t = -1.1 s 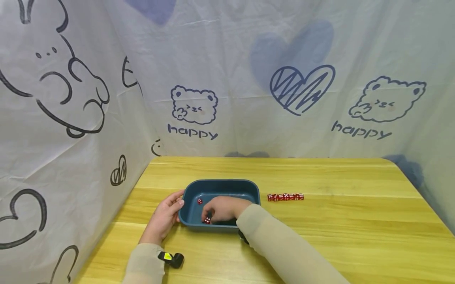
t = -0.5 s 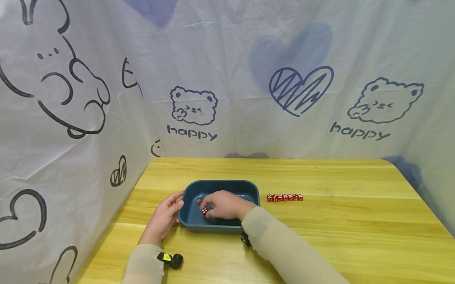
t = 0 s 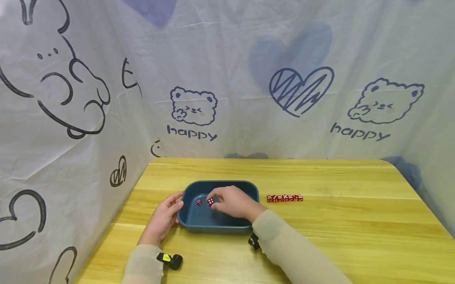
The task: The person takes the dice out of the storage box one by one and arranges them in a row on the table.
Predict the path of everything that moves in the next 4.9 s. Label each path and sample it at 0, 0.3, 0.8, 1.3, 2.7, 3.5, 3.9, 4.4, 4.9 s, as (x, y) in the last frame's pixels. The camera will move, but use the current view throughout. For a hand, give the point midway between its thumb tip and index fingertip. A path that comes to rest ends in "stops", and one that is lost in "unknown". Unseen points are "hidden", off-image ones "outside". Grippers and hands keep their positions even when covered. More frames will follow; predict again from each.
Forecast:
red die with white pips: (211, 202) (221, 195) (239, 191) (258, 191) (302, 192) (312, 195) (311, 196) (306, 197) (306, 197)
right hand: (208, 201) (217, 194) (234, 190) (253, 189) (294, 189) (303, 193) (303, 194) (297, 194) (297, 195)

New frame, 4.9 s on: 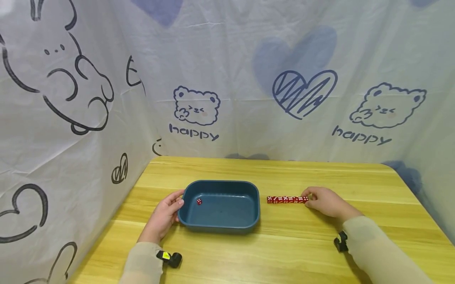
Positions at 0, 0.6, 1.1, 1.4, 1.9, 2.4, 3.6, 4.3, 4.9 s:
right hand: (297, 197) (297, 196) (296, 194) (294, 192) (289, 190) (278, 190) (245, 193) (228, 197) (217, 196)

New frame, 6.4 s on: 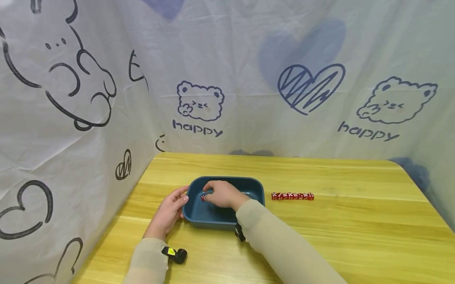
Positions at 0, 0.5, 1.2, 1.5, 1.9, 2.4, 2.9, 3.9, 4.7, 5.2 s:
red die with white pips: (203, 198) (203, 198) (205, 205) (204, 210) (204, 214) (205, 218) (214, 209) (232, 189) (292, 190) (319, 194)
right hand: (204, 192) (203, 195) (205, 202) (204, 208) (204, 212) (204, 216) (203, 218) (229, 188) (285, 186) (310, 191)

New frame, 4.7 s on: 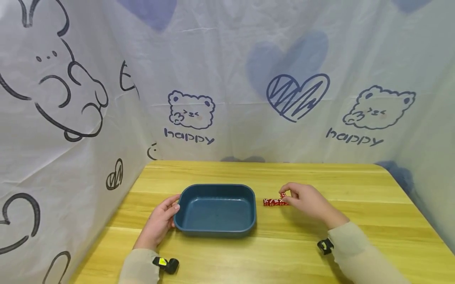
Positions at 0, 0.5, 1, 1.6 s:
red die with white pips: (283, 196) (309, 199) stops
right hand: (276, 193) (300, 196) stops

